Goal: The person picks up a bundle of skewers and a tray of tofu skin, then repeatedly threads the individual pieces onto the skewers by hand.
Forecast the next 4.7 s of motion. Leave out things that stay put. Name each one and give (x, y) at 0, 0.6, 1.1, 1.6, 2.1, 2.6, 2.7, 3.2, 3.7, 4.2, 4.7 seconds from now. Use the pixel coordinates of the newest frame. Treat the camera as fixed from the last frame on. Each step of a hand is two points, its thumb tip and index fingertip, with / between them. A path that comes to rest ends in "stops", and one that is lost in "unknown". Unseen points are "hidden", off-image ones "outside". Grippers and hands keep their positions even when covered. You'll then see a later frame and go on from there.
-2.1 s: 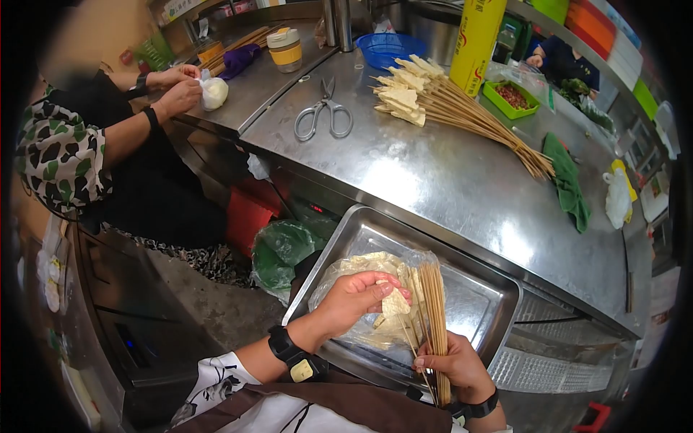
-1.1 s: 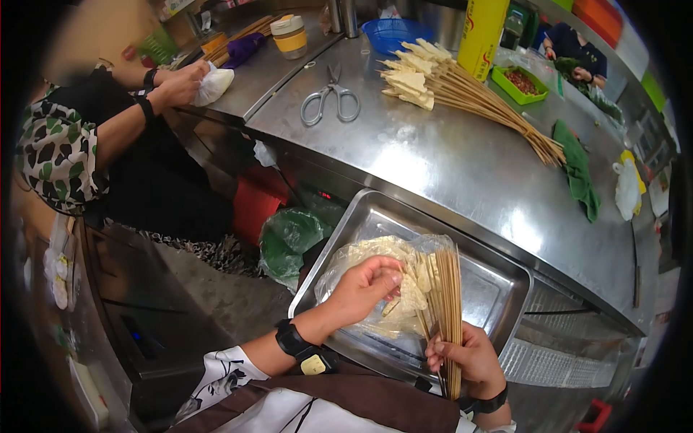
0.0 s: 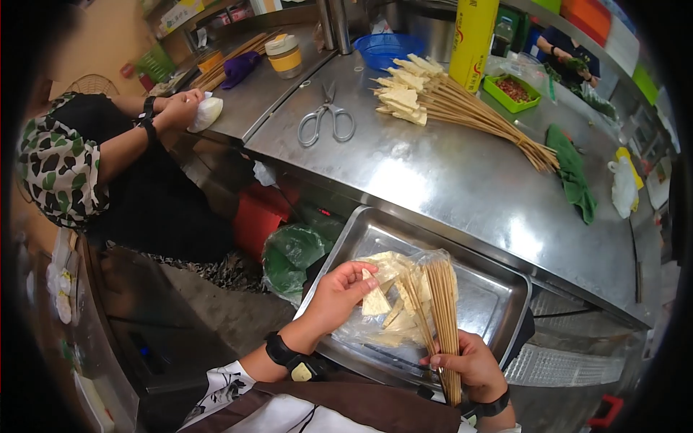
triangular tofu skin piece: (374, 297) (381, 262) (381, 266) (378, 264) (389, 272) (391, 275) (391, 277) (398, 285) (399, 288) (402, 293) (406, 299)
left hand: (375, 285)/(377, 274) (380, 255)/(378, 239) (380, 262)/(376, 240) (378, 261)/(375, 241) (388, 271)/(390, 255) (386, 268)/(394, 263) (387, 271)/(396, 266) (390, 273)/(400, 262) (392, 275)/(400, 270) (393, 281)/(403, 275) (398, 287)/(406, 282)

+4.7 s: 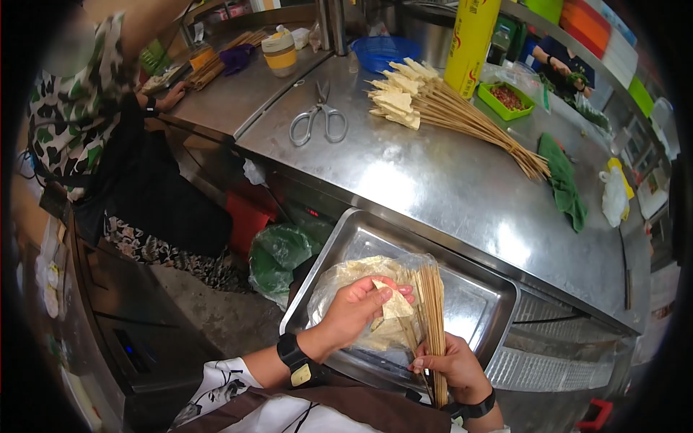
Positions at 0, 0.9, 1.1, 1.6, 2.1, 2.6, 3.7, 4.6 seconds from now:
triangular tofu skin piece: hidden hidden hidden hidden hidden (377, 296) (373, 278) (389, 294)
left hand: (387, 291)/(396, 286) (392, 300)/(402, 302) (392, 299)/(401, 297) (391, 299)/(393, 293) (385, 319)/(379, 308) (366, 306)/(376, 288) (369, 273)/(369, 255) (380, 277)/(393, 276)
right hand: (417, 358)/(419, 351) (416, 359)/(419, 350) (417, 358)/(419, 349) (425, 356)/(425, 345) (435, 352)/(430, 341) (434, 361)/(429, 346) (413, 365)/(419, 355) (416, 358)/(421, 348)

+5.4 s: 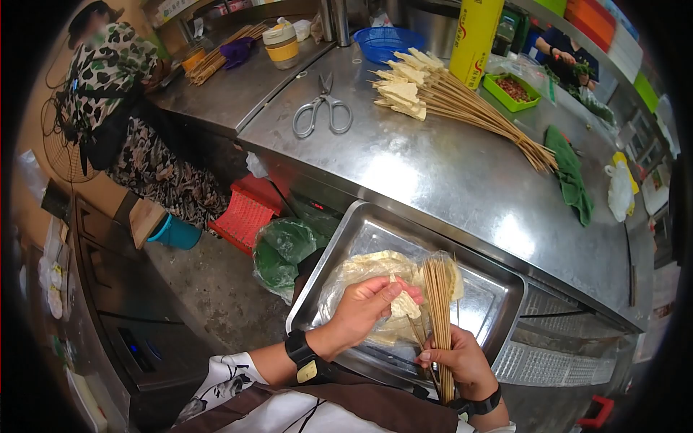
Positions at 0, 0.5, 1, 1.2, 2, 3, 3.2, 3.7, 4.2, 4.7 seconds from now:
bundle of bamboo skewers: (441, 327) (443, 326) (445, 324) (447, 326) (445, 328) (452, 337) (461, 342) (461, 343) (443, 341) (446, 334)
left hand: (398, 286)/(410, 290) (404, 296)/(416, 301) (381, 287)/(381, 277) (372, 291)/(371, 269) (362, 289)/(381, 270) (375, 278)/(379, 261) (372, 280)/(377, 265) (348, 258)/(342, 232) (382, 297)/(391, 277) (380, 301)/(386, 286)

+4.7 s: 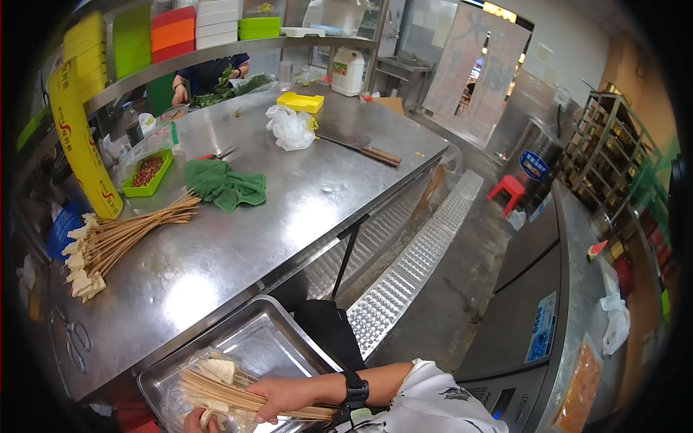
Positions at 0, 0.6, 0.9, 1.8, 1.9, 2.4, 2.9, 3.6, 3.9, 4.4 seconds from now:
triangular tofu skin piece: (206, 417) (209, 419) (208, 418) (200, 418) (197, 417) (187, 419) (176, 413) (167, 407) stops
left hand: (212, 419)/(202, 409) (212, 419)/(200, 410) (213, 419)/(200, 408) (205, 418)/(193, 410) (201, 417)/(190, 410) (191, 419)/(177, 408) (171, 416)/(159, 405) (159, 410)/(156, 401) (160, 409)/(156, 399) (165, 411)/(163, 401)

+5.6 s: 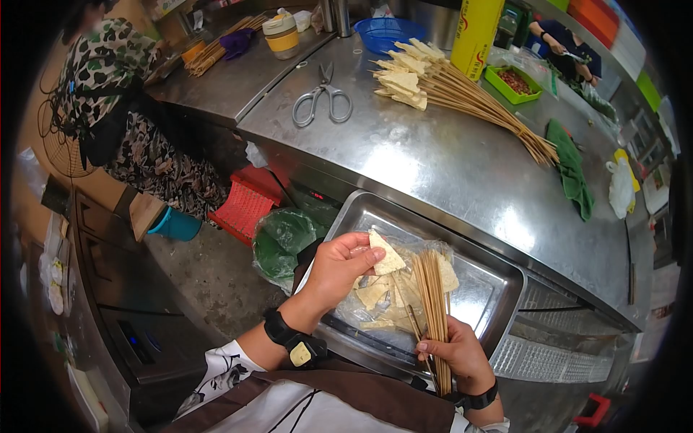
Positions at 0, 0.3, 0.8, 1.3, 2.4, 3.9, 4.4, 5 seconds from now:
bundle of bamboo skewers: (435, 319) (435, 320) (436, 319) (436, 320) (437, 320) (439, 321) (449, 318) (451, 317)
triangular tofu skin piece: (386, 254) (379, 249) (383, 254) (386, 259) (396, 277) (405, 294) (410, 289) (409, 288)
left hand: (379, 252)/(383, 242) (373, 245)/(377, 239) (375, 249)/(380, 243) (381, 255)/(387, 250) (389, 260)/(398, 254) (401, 284)/(408, 280) (374, 298)/(379, 278) (379, 304)/(379, 286)
right hand: (420, 344)/(421, 329) (420, 345)/(421, 330) (420, 343)/(420, 328) (420, 345)/(421, 330) (423, 344)/(426, 332) (424, 341)/(424, 325) (437, 337)/(440, 328) (437, 339)/(441, 332)

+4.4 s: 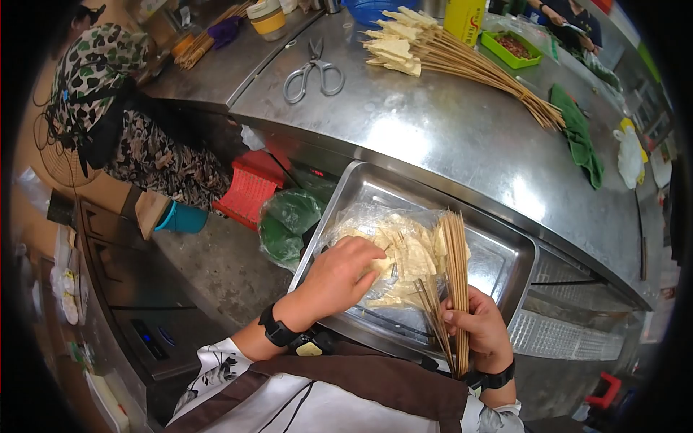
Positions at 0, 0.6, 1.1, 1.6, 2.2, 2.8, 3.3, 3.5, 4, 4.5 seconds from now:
triangular tofu skin piece: hidden hidden (389, 238) (383, 224) (387, 227) (395, 239) (397, 237) (400, 243) (404, 249) (409, 256)
left hand: (377, 273)/(381, 252) (383, 280)/(382, 261) (377, 236)/(382, 225) (374, 222)/(377, 214) (381, 230)/(383, 215) (388, 238)/(393, 228) (385, 227)/(391, 218) (391, 233)/(395, 224) (390, 234)/(398, 230) (399, 242)/(404, 240)
right hand: (445, 314)/(448, 304) (445, 316)/(449, 308) (444, 316)/(444, 307) (435, 321)/(434, 304) (432, 323)/(431, 305) (433, 322)/(436, 305) (434, 320)/(437, 303) (434, 320)/(436, 302) stops

